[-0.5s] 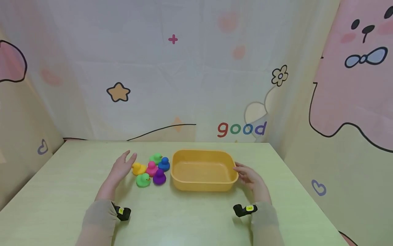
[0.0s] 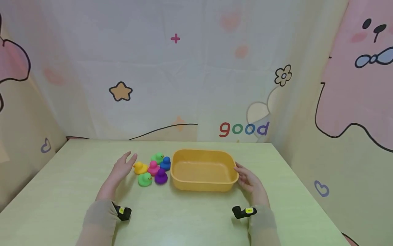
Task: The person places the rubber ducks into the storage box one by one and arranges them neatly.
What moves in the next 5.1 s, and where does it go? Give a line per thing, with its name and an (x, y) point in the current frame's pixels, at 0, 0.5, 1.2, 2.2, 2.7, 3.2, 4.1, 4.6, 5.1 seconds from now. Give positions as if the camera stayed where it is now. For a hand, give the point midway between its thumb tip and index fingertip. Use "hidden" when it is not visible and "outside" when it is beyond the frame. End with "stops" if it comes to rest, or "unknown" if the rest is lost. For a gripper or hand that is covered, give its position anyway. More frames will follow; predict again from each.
yellow rubber duck: (140, 168) (140, 168) (141, 167) (136, 166) (132, 161) (132, 161) (162, 154) (194, 153) (213, 156)
left hand: (140, 150) (140, 154) (146, 161) (142, 162) (140, 157) (142, 157) (168, 152) (197, 151) (216, 154)

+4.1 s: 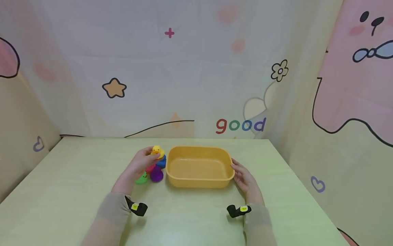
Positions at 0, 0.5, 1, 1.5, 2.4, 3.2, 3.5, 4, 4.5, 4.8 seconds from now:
yellow rubber duck: (157, 152) (189, 150) (209, 153) (214, 158) (217, 163) stops
left hand: (164, 149) (193, 148) (212, 151) (217, 157) (219, 163) (216, 160) (214, 161) (183, 150) (157, 159) (152, 170)

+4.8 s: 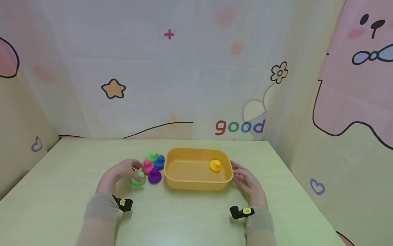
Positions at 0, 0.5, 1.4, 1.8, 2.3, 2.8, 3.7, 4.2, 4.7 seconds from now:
green rubber duck: (138, 178) (140, 177) (137, 169) (135, 160) (144, 155) (161, 151) (200, 154) (205, 158) (205, 163)
left hand: (150, 171) (148, 177) (147, 166) (144, 157) (152, 153) (166, 149) (202, 153) (208, 156) (208, 161)

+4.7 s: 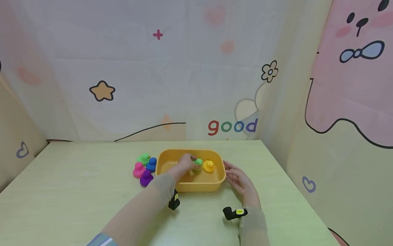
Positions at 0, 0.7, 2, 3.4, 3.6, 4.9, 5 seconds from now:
pink rubber duck: (139, 170) (139, 170) (139, 170) (134, 169) (131, 169) stops
left hand: (201, 162) (199, 162) (153, 153) (142, 163) (139, 163) (136, 167) (136, 164)

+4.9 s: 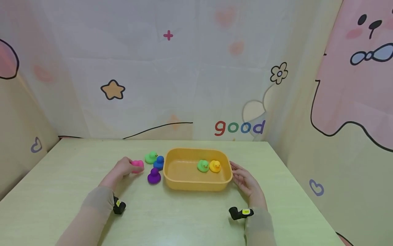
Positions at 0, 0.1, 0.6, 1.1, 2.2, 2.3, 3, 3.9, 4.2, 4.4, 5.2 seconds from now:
pink rubber duck: (138, 166) (138, 165) (138, 165) (138, 165) (135, 158) (135, 157) (154, 151) (203, 164) (213, 168) (216, 171) (217, 177)
left hand: (144, 165) (144, 162) (144, 163) (143, 163) (144, 155) (144, 155) (160, 148) (207, 162) (217, 166) (220, 168) (218, 174)

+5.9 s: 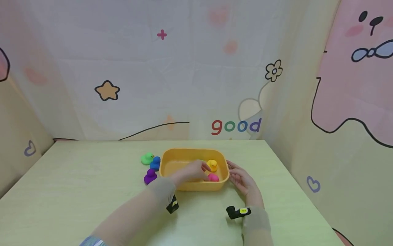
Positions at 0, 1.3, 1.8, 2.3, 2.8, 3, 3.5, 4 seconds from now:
green rubber duck: (147, 159) (147, 159) (148, 158) (148, 157) (147, 157) (145, 154) stops
left hand: (212, 172) (156, 145) (157, 151) (156, 155) (156, 154) (154, 151) stops

